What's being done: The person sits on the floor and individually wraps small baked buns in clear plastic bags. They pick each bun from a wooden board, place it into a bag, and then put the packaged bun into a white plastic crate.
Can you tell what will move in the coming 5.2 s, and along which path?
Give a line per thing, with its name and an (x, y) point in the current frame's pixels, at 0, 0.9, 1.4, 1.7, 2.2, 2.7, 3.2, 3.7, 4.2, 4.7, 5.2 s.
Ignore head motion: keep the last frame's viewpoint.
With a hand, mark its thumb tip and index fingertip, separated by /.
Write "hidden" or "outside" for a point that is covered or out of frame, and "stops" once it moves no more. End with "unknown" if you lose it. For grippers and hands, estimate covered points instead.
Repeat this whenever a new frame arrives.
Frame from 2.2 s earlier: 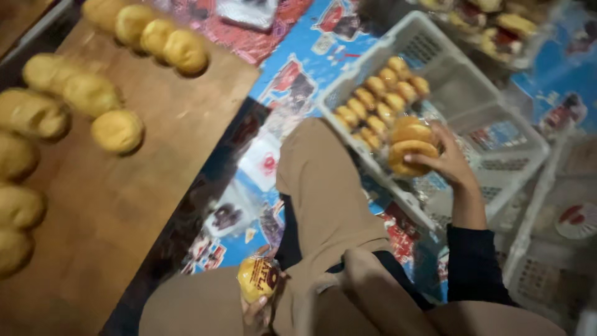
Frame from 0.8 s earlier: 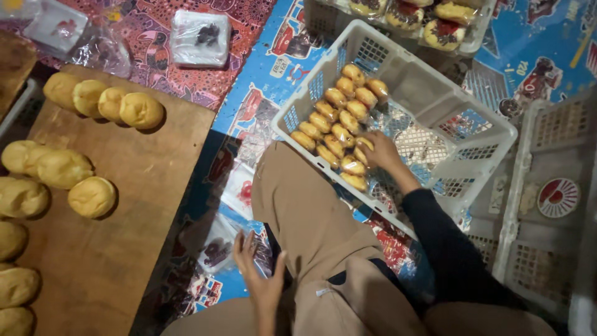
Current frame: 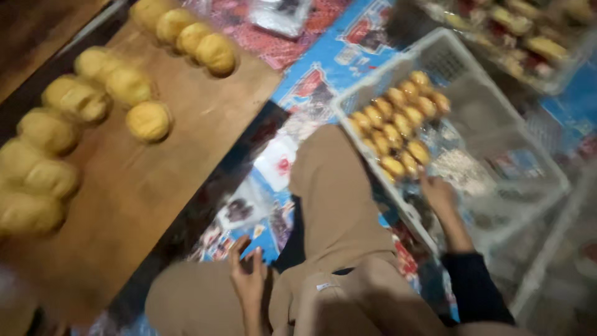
round golden bun: (216, 54) (216, 54) (216, 54) (216, 54) (216, 54) (246, 103) (204, 225) (193, 250) (239, 278) (218, 316) (172, 288)
clear plastic bag with red logo: hidden (279, 171) (275, 183) (303, 140) (173, 194) (143, 200) (181, 239) (180, 273) (229, 297) (212, 331) (174, 289)
left hand: (258, 249)/(248, 237) (247, 262)/(238, 252) (261, 207)/(253, 203) (316, 185)/(310, 162) (155, 193)/(154, 189) (113, 218)/(122, 189) (165, 266)/(124, 231) (203, 283)/(152, 255) (229, 301)/(219, 295) outside (146, 316)/(147, 314)
right hand: (409, 170)/(407, 179) (281, 155)/(276, 152) (284, 201)/(274, 198) (296, 160)/(287, 152) (227, 152)/(229, 151) (237, 111)/(238, 81) (216, 252)/(205, 211) (208, 251)/(198, 238) (246, 271)/(229, 271) (245, 272)/(216, 264) (194, 258)/(202, 257)

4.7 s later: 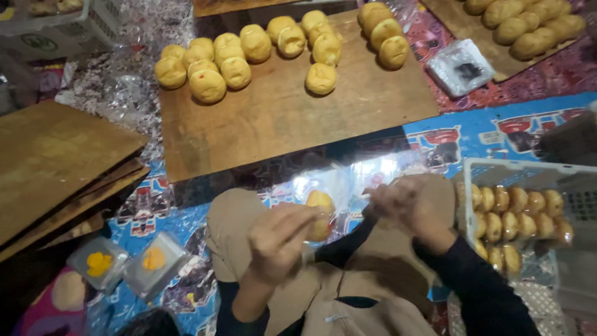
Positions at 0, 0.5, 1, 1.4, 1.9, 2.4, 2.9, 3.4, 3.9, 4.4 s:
round golden bun: (319, 213) (261, 191) (254, 226) (259, 217) (280, 188) (274, 183) stops
round golden bun: (394, 52) (394, 52) (394, 52) (394, 52) (394, 52) (394, 52) (394, 52) (394, 52) (389, 108) (315, 139)
clear plastic bag with red logo: (322, 211) (265, 192) (254, 229) (260, 220) (279, 189) (274, 183) stops
clear plastic bag with red logo: hidden hidden hidden hidden hidden (377, 176) (413, 160) (329, 119) (298, 125) (304, 135)
left hand: (311, 220)/(313, 210) (239, 193)/(238, 194) (222, 217)/(222, 219) (242, 224)/(240, 228) (278, 188)/(271, 185) (336, 214)/(341, 189) (406, 169)/(404, 156) (318, 100)/(317, 98) (281, 118)/(292, 114) (299, 145)/(277, 119)
right hand: (350, 203)/(342, 179) (287, 185)/(291, 189) (260, 200)/(265, 211) (291, 202)/(298, 198) (360, 179)/(361, 171) (383, 165)/(383, 167) (408, 180)/(401, 169) (374, 116)/(382, 89) (395, 104)/(405, 91) (307, 162)/(329, 122)

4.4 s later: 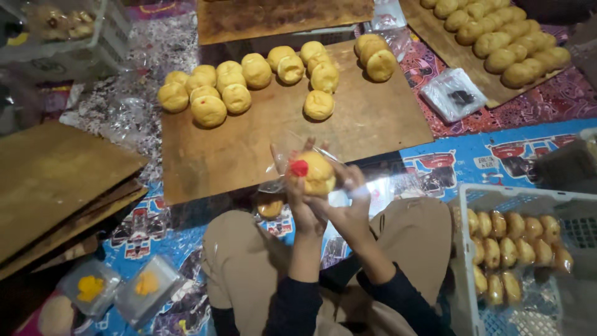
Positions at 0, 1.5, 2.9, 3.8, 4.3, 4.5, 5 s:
round golden bun: (314, 174) (289, 222) (266, 207) stops
clear plastic bag with red logo: (303, 168) (289, 222) (270, 202) (270, 202) (270, 202) (270, 202) hidden
clear plastic bag with red logo: hidden hidden hidden (368, 200) (386, 196) (413, 190) (396, 153)
left hand: (299, 180)/(277, 153) (274, 252)/(274, 246) (254, 215)/(240, 208) (360, 246)/(358, 238) (375, 206)/(368, 199) (418, 202)/(423, 194) (402, 152)/(393, 136)
right hand: (306, 196)/(329, 158) (303, 238)/(302, 220) (378, 194)/(379, 192) (380, 184)/(379, 183) (389, 214)/(388, 208) (412, 211)/(408, 198) (393, 161)/(387, 153)

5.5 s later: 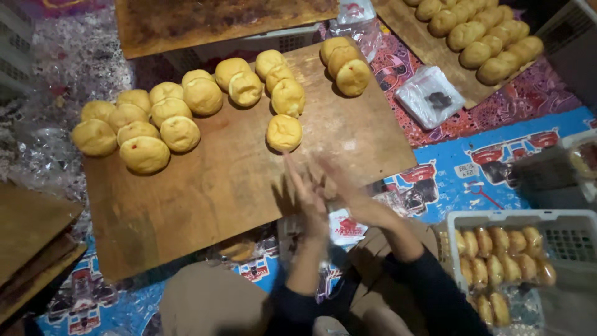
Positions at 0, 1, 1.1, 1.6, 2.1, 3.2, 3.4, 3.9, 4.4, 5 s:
round golden bun: (242, 253) (242, 253) (242, 253) (242, 253) (242, 253) hidden hidden (311, 285) (539, 298) (546, 307)
round golden bun: (233, 248) (233, 248) (233, 248) (233, 248) (233, 248) hidden hidden (310, 271) (523, 296) (529, 303)
round golden bun: (353, 77) (312, 255) (291, 268) (298, 305) outside (228, 265) (238, 248) (310, 257) (509, 296) (515, 307)
clear plastic bag with red logo: (312, 182) (270, 237) (283, 261) (283, 302) outside (233, 264) (238, 248) (310, 258) hidden hidden
left hand: (311, 178)/(293, 160) (254, 247)/(260, 217) (265, 275)/(261, 230) (272, 295)/(276, 277) outside (205, 280)/(202, 286) (224, 240)/(212, 245) (299, 271)/(291, 251) (329, 285)/(341, 281) (251, 306)/(261, 297)
right hand: (331, 195)/(317, 163) (311, 284)/(324, 239) (289, 288)/(305, 242) (300, 321)/(291, 308) outside (287, 247)/(289, 247) (241, 237)/(251, 222) (306, 285)/(310, 243) (508, 287)/(537, 278) (355, 205)/(355, 206)

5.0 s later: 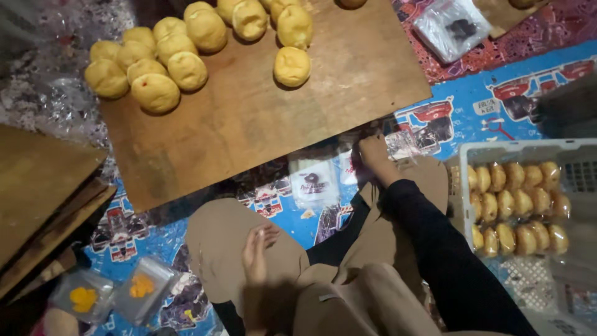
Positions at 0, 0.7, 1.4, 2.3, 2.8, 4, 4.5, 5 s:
round golden bun: outside outside (362, 85) (305, 249) (272, 252) (516, 230) (584, 238) (591, 245)
clear plastic bag with red logo: (354, 166) (417, 140) (249, 127) (305, 228) (279, 237) (513, 230) (582, 238) (591, 245)
left hand: (262, 231)/(271, 225) (412, 173)/(412, 149) (217, 134)/(230, 117) (287, 216)/(290, 198) (284, 280)/(273, 277) (362, 252)/(355, 231) (303, 227)/(303, 222) (329, 220)/(330, 215)
right hand: (364, 148)/(364, 149) (380, 167)/(375, 139) (368, 74)/(371, 68) (303, 244)/(290, 229) (298, 274)/(291, 274) (507, 235)/(535, 224) (578, 238)/outside (482, 246)/(482, 250)

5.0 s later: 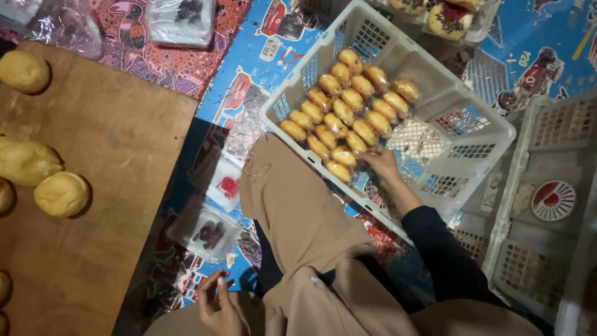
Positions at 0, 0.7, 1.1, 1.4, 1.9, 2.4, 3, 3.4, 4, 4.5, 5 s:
round golden bun: (406, 91) (406, 91) (406, 91) (405, 91) (380, 172) (364, 181) (363, 190) stops
clear plastic bag with red logo: (406, 91) (406, 91) (406, 91) (405, 91) (380, 172) (373, 180) (363, 190) stops
left hand: (220, 279)/(218, 274) (216, 281)/(214, 276) (220, 279)/(219, 275) (218, 278)/(217, 274) (213, 292)/(212, 288) (211, 295)/(209, 290) (212, 293)/(209, 288) (215, 291)/(213, 287) (219, 291)/(217, 286) stops
right hand: (356, 154)/(361, 154) (354, 149)/(360, 151) (361, 146)/(361, 152) (400, 105)/(409, 88) (371, 176)/(385, 162) (350, 180)/(358, 178) (357, 160)/(347, 152) (355, 139)/(362, 128) (371, 159)/(371, 150) (398, 107)/(396, 97) (381, 135)/(360, 134)

